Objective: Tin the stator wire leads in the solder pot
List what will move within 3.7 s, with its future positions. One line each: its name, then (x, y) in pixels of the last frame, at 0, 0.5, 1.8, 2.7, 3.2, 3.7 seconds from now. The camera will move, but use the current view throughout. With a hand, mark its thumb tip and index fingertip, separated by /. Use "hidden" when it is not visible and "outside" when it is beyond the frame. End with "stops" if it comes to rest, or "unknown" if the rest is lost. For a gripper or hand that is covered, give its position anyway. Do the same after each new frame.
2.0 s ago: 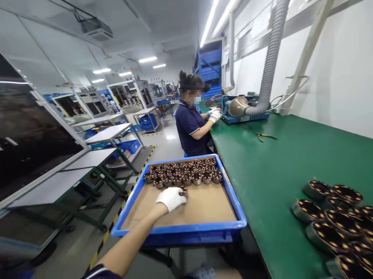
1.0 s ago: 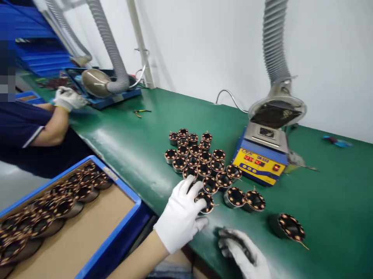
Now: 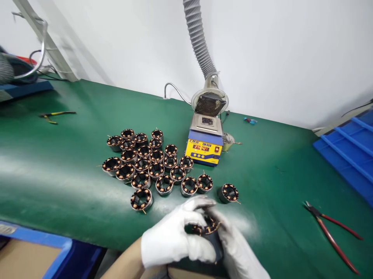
copper-wound stator: (207, 236) (208, 236) (206, 237) (219, 233) (212, 234) (215, 233)
left hand: (208, 255)/(208, 234) (206, 204)/(211, 216) (212, 216)/(213, 208) (198, 201)/(202, 193) (208, 207)/(205, 196) (206, 205)/(203, 191)
right hand: (224, 226)/(214, 210) (220, 232)/(205, 222) (218, 228)/(201, 223) (210, 235)/(224, 217) (197, 236)/(218, 220) (198, 232)/(221, 216)

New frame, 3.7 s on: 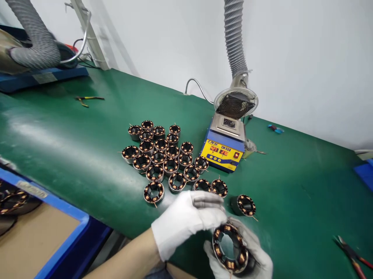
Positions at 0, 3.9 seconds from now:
copper-wound stator: (230, 248) (252, 168)
left hand: (226, 216)/(221, 199) (223, 213)/(223, 191)
right hand: (210, 241)/(240, 231) (242, 167)/(255, 147)

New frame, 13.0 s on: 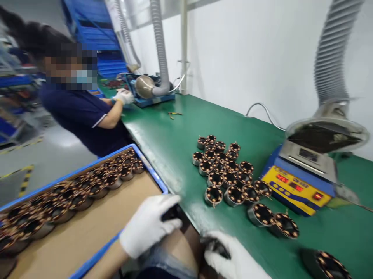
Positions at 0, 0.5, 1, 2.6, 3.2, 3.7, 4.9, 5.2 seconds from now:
copper-wound stator: (213, 196) (242, 242) hidden (281, 254) (293, 266) (283, 266) (292, 273) outside
left hand: (170, 216)/(175, 197) (237, 256)/(248, 239) unknown
right hand: (208, 257)/(200, 239) (261, 246)/(255, 234) outside (305, 262)/(283, 248) (318, 264)/(274, 242) (308, 275)/(271, 244) (262, 260)/(296, 260) (271, 265)/(308, 267)

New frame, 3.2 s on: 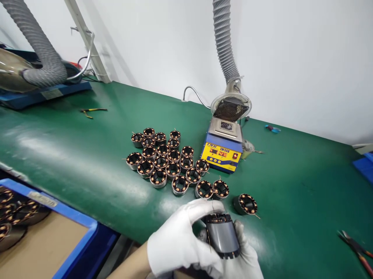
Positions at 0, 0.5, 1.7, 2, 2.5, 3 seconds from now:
copper-wound stator: (221, 235) (214, 243) (220, 242) (227, 242) (223, 240) (223, 239)
left hand: (221, 266)/(228, 217) (215, 220)/(219, 215) (225, 223)/(221, 212) (218, 213)/(212, 189) (220, 228)/(208, 188) (205, 192)/(206, 187)
right hand: (235, 221)/(207, 222) (229, 239)/(208, 223) (204, 241)/(224, 225) (211, 240)/(232, 224) (207, 237)/(229, 226) (203, 236)/(229, 223)

